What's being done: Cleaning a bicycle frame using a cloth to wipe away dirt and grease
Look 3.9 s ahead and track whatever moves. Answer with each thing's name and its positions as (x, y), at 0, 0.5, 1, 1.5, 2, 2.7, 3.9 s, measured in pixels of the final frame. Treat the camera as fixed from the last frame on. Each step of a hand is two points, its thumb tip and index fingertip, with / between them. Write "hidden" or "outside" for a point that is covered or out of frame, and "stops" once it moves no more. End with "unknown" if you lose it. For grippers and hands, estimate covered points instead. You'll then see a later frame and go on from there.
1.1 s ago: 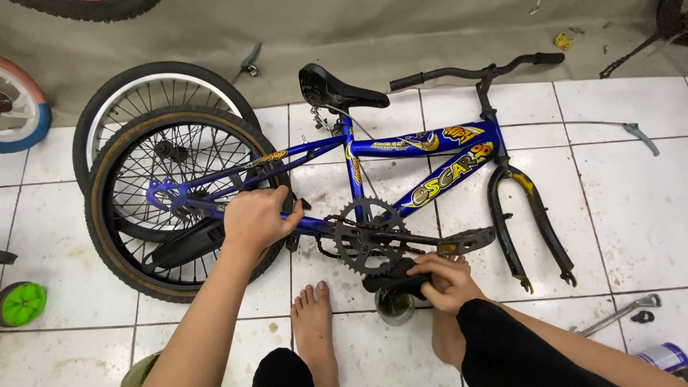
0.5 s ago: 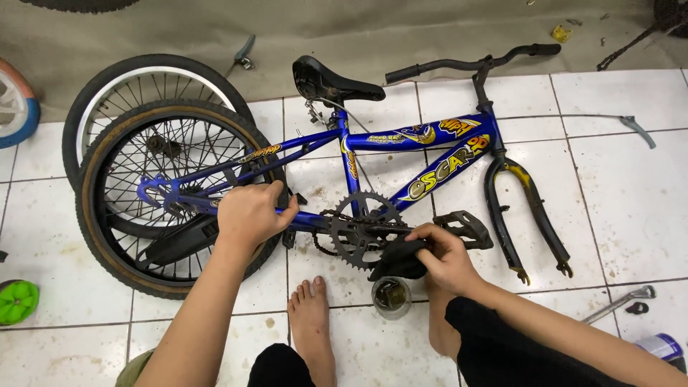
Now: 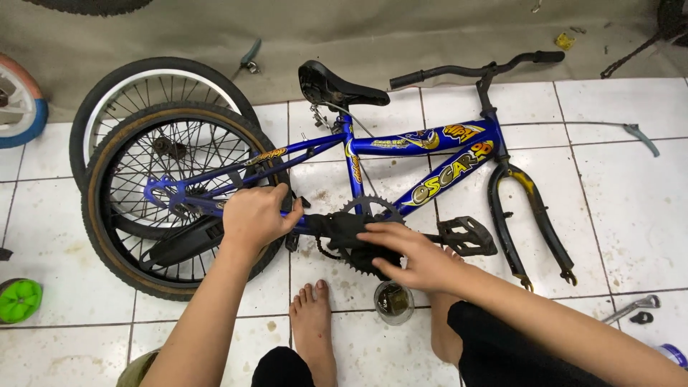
black cloth: (355, 239) (355, 254) (346, 255) (358, 186) (422, 222) (413, 212) (387, 199)
right hand: (376, 259)/(361, 236) (379, 269)/(372, 267) (365, 268)/(356, 273) (380, 190)/(362, 158) (429, 220)/(425, 219) (412, 196)/(403, 193) (395, 196)/(383, 186)

